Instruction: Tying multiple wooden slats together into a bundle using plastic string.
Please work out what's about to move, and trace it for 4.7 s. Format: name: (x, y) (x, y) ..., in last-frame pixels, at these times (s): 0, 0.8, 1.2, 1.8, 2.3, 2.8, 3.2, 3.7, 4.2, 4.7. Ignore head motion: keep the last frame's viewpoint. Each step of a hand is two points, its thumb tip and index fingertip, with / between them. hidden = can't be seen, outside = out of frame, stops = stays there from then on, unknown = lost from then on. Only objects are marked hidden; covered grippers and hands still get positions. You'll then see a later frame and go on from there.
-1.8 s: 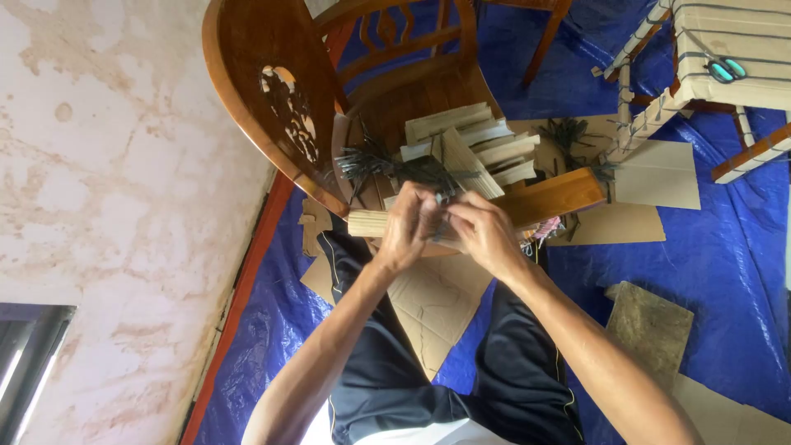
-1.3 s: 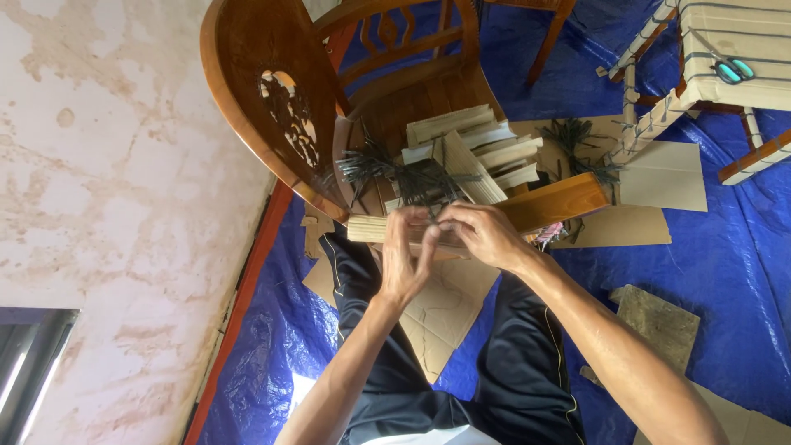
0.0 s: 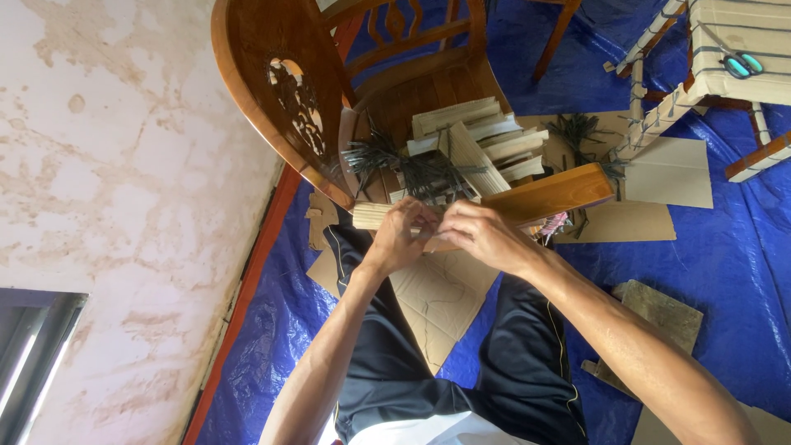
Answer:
grey plastic string: (434, 227) (438, 212) (436, 212) (439, 213) (436, 217) (428, 221) (433, 216) (429, 229) (437, 225) (434, 220)
left hand: (434, 229)/(434, 221) (423, 223)/(420, 223) (430, 238)/(429, 242) (437, 238)/(442, 243) (434, 238)/(437, 243) (428, 238)/(429, 244) (429, 215)/(423, 223) (430, 231)/(430, 206) (430, 228)/(422, 207) (428, 226)/(424, 200)
right hand: (445, 240)/(443, 235) (451, 216)/(455, 210) (459, 185)/(454, 190) (449, 198)/(457, 189) (439, 217)/(441, 210) (431, 225)/(429, 222) (437, 229)/(433, 227) (436, 231)/(434, 230) (439, 228)/(435, 224) (443, 223)/(441, 214)

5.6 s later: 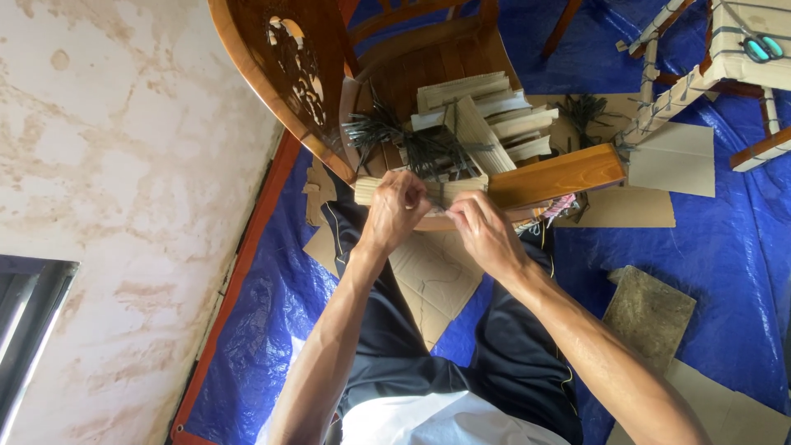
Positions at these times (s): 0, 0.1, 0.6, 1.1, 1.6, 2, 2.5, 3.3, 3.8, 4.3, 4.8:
bunch of grey plastic strings: (403, 137) (403, 137) (403, 137) (405, 136) (405, 117) (445, 91) (432, 120) (439, 129) (433, 129) (431, 138) (434, 137)
left hand: (423, 199)/(419, 190) (420, 197)/(416, 188) (404, 177)/(410, 165) (392, 163)/(394, 157) (397, 164)/(396, 151) (421, 141)/(414, 128) (404, 129)/(388, 123) (380, 128)/(380, 124) (376, 126)/(377, 117) (366, 127)/(372, 117) (362, 98)/(376, 84)
right hand: (453, 215)/(457, 209) (455, 217)/(458, 212) (499, 170)/(500, 169) (417, 147)/(423, 144) (401, 130)/(401, 121) (446, 117)/(449, 111) (440, 145)/(437, 126) (445, 145)/(446, 136) (433, 147)/(438, 140) stops

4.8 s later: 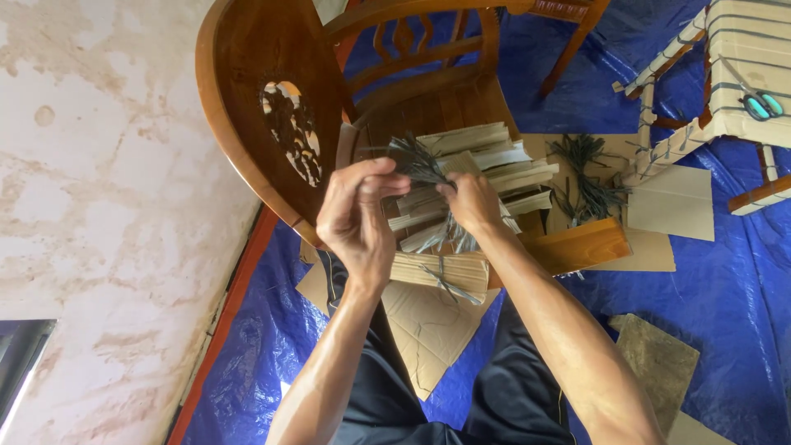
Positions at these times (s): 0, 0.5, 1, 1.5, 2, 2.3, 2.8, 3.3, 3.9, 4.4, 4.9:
grey plastic string: (403, 180) (388, 212) (448, 265) (537, 285) (518, 255) (449, 226) (416, 223) (411, 253) (405, 291) (417, 261) (411, 262)
left hand: (370, 176)/(385, 162) (333, 218)/(352, 201) (350, 243)/(365, 224) (424, 273)/(406, 243) (435, 258)/(426, 223) (436, 265)/(423, 229) (432, 276)/(419, 236) (419, 268)/(404, 247) (425, 282)/(429, 286) (425, 289)/(425, 290) (425, 280)/(418, 275)
right hand: (442, 186)/(447, 177) (454, 162)/(457, 148) (468, 253)/(461, 268) (540, 289)/(530, 288) (526, 263)/(523, 259) (466, 223)/(466, 230) (426, 229)/(443, 246) (402, 246)/(438, 254) (431, 224)/(438, 235) (427, 248)/(418, 242) (427, 261)/(420, 253)

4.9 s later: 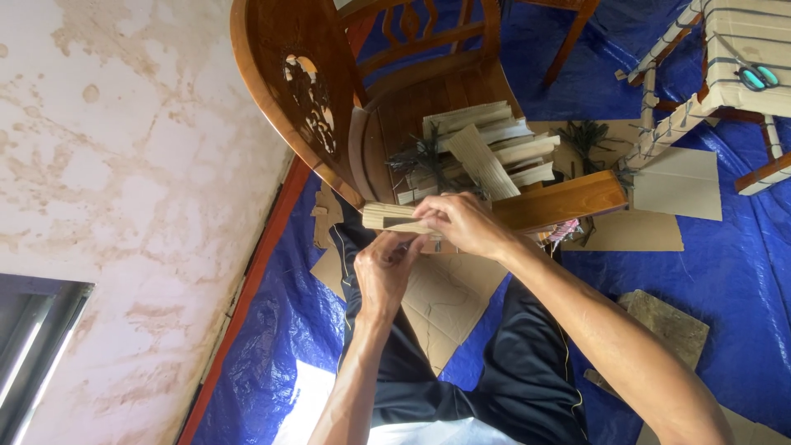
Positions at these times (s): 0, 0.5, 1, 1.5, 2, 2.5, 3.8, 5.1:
grey plastic string: (408, 225) (414, 217) (425, 228) (421, 226) (417, 221) (422, 218) (416, 224) (419, 229)
left hand: (421, 240)/(414, 236) (402, 206)/(406, 211) (419, 231)/(415, 211) (413, 228)/(416, 221) (407, 244)/(403, 254) (403, 240)/(409, 248) (403, 240)/(410, 248) (416, 233)/(415, 209)
right hand: (423, 224)/(416, 217) (421, 227)/(431, 237) (424, 225)/(422, 227) (425, 222)/(425, 219) (430, 208)/(430, 206) (430, 190)/(428, 203) (418, 219)/(419, 223) (420, 230)/(416, 227)

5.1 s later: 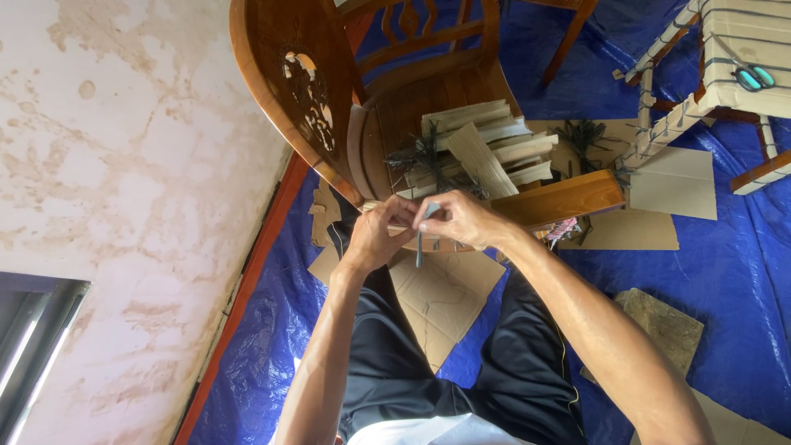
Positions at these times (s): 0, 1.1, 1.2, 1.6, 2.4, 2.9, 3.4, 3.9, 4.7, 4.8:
bunch of grey plastic strings: (428, 157) (428, 157) (428, 157) (428, 157) (428, 157) (428, 157) (432, 179) (451, 156) (456, 165) (455, 165)
left hand: (416, 234)/(416, 211) (409, 224)/(415, 215) (411, 226)/(413, 218) (411, 229)/(411, 223) (408, 239)/(410, 231) (412, 209)/(411, 201) (413, 202)/(409, 202) (424, 172)/(408, 154) (422, 168)/(408, 149) (406, 158)/(406, 153)
right hand: (420, 231)/(417, 228) (421, 228)/(427, 220) (421, 228)/(426, 219) (422, 222)/(423, 214) (429, 201)/(430, 202) (466, 162)/(463, 158) (422, 201)/(440, 188) (461, 184)/(463, 182) (471, 181)/(470, 174) (472, 179)/(471, 174)

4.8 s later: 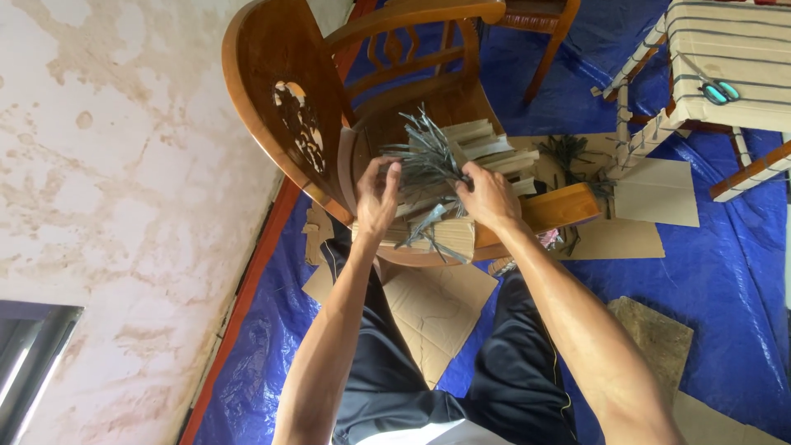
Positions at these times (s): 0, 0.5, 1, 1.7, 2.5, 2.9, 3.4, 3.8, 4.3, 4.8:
left hand: (398, 166)/(398, 162) (388, 165)/(390, 160) (393, 167)/(393, 161) (394, 167)/(393, 160) (405, 177)/(401, 172) (408, 174)/(401, 176) (410, 178)/(401, 174) (408, 176)/(399, 162) (406, 178)/(404, 174) (383, 167)/(383, 168)

